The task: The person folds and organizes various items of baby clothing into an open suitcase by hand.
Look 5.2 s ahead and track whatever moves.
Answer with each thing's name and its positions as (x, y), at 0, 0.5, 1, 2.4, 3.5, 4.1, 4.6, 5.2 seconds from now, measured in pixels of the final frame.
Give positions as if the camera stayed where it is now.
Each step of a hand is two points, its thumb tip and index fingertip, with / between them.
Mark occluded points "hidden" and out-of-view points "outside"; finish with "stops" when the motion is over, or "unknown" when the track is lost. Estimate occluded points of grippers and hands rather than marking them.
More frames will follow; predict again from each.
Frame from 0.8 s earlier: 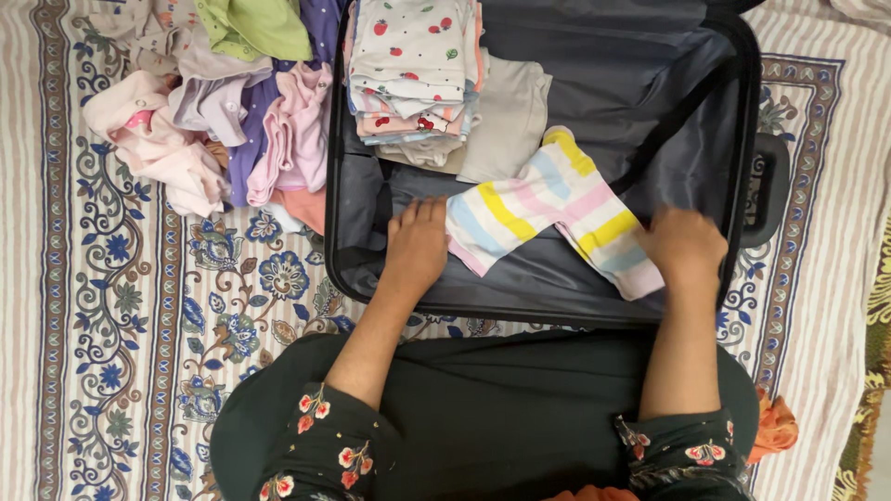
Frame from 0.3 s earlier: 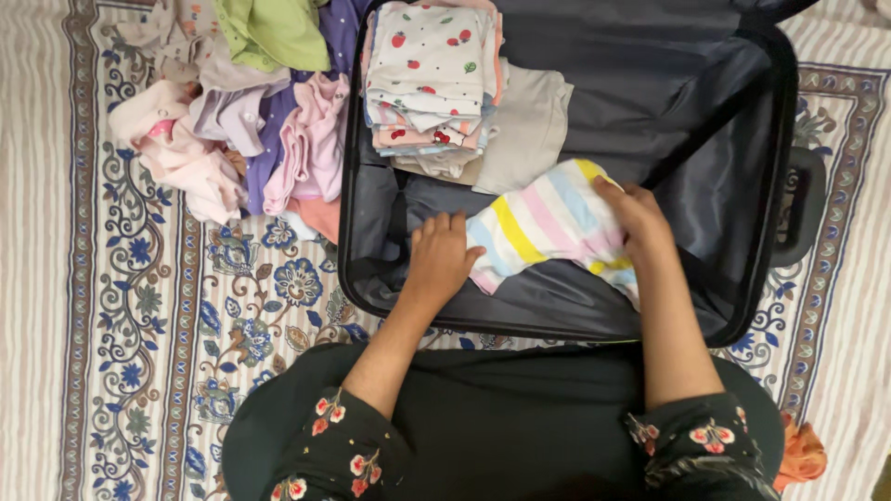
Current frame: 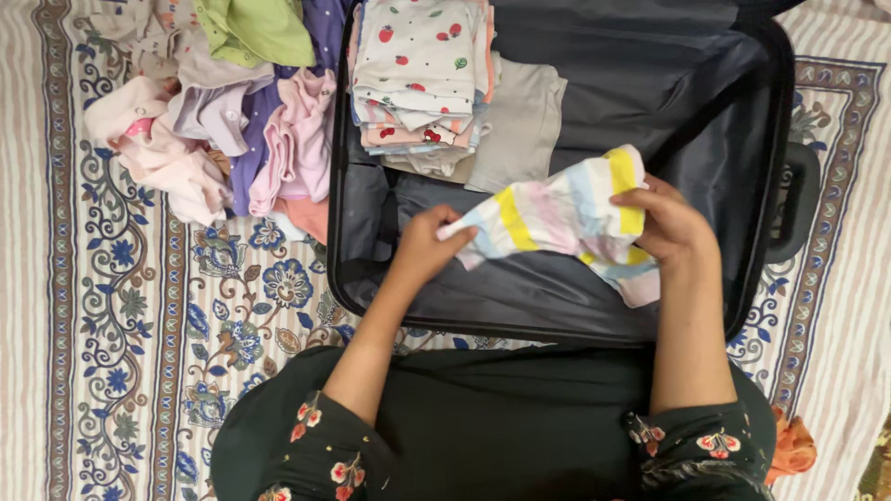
pastel striped baby pants: (560, 217) (558, 211) (559, 191) (552, 202) (552, 211) (545, 212) (538, 213) (535, 209)
left hand: (474, 233)/(460, 228) (452, 194)/(442, 197) (449, 200)/(449, 199) (485, 259)/(483, 232) (467, 255)/(460, 248) (541, 288)/(530, 265) (518, 251)/(502, 227) (519, 246)/(506, 239)
right hand: (619, 195)/(607, 173) (667, 160)/(669, 161) (673, 166)/(683, 142) (547, 219)/(551, 169) (648, 289)/(661, 250) (605, 260)/(604, 274) (582, 268)/(602, 270) (621, 224)/(601, 198)

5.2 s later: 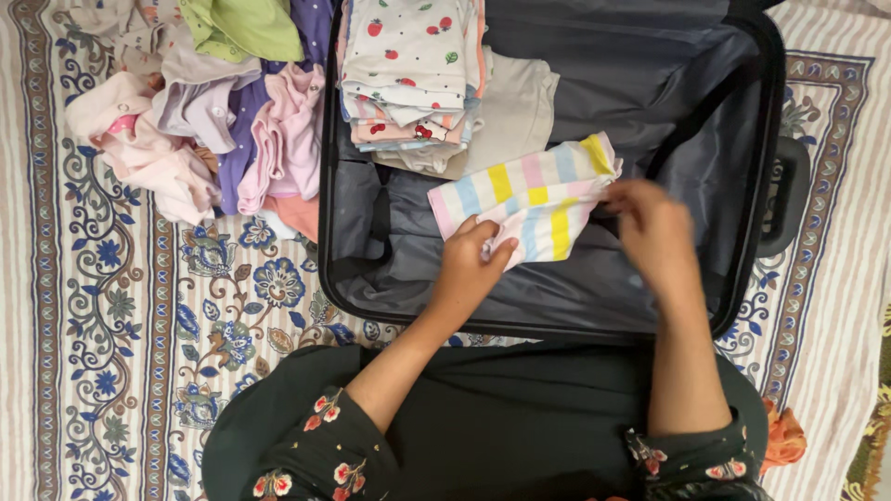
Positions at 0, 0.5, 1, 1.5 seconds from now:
left hand: (516, 241)/(502, 235) (523, 251)/(506, 248) (464, 228)/(474, 214) (466, 237)/(432, 221)
right hand: (618, 218)/(598, 192) (609, 204)/(600, 196) (570, 198)/(582, 168) (489, 268)/(494, 209)

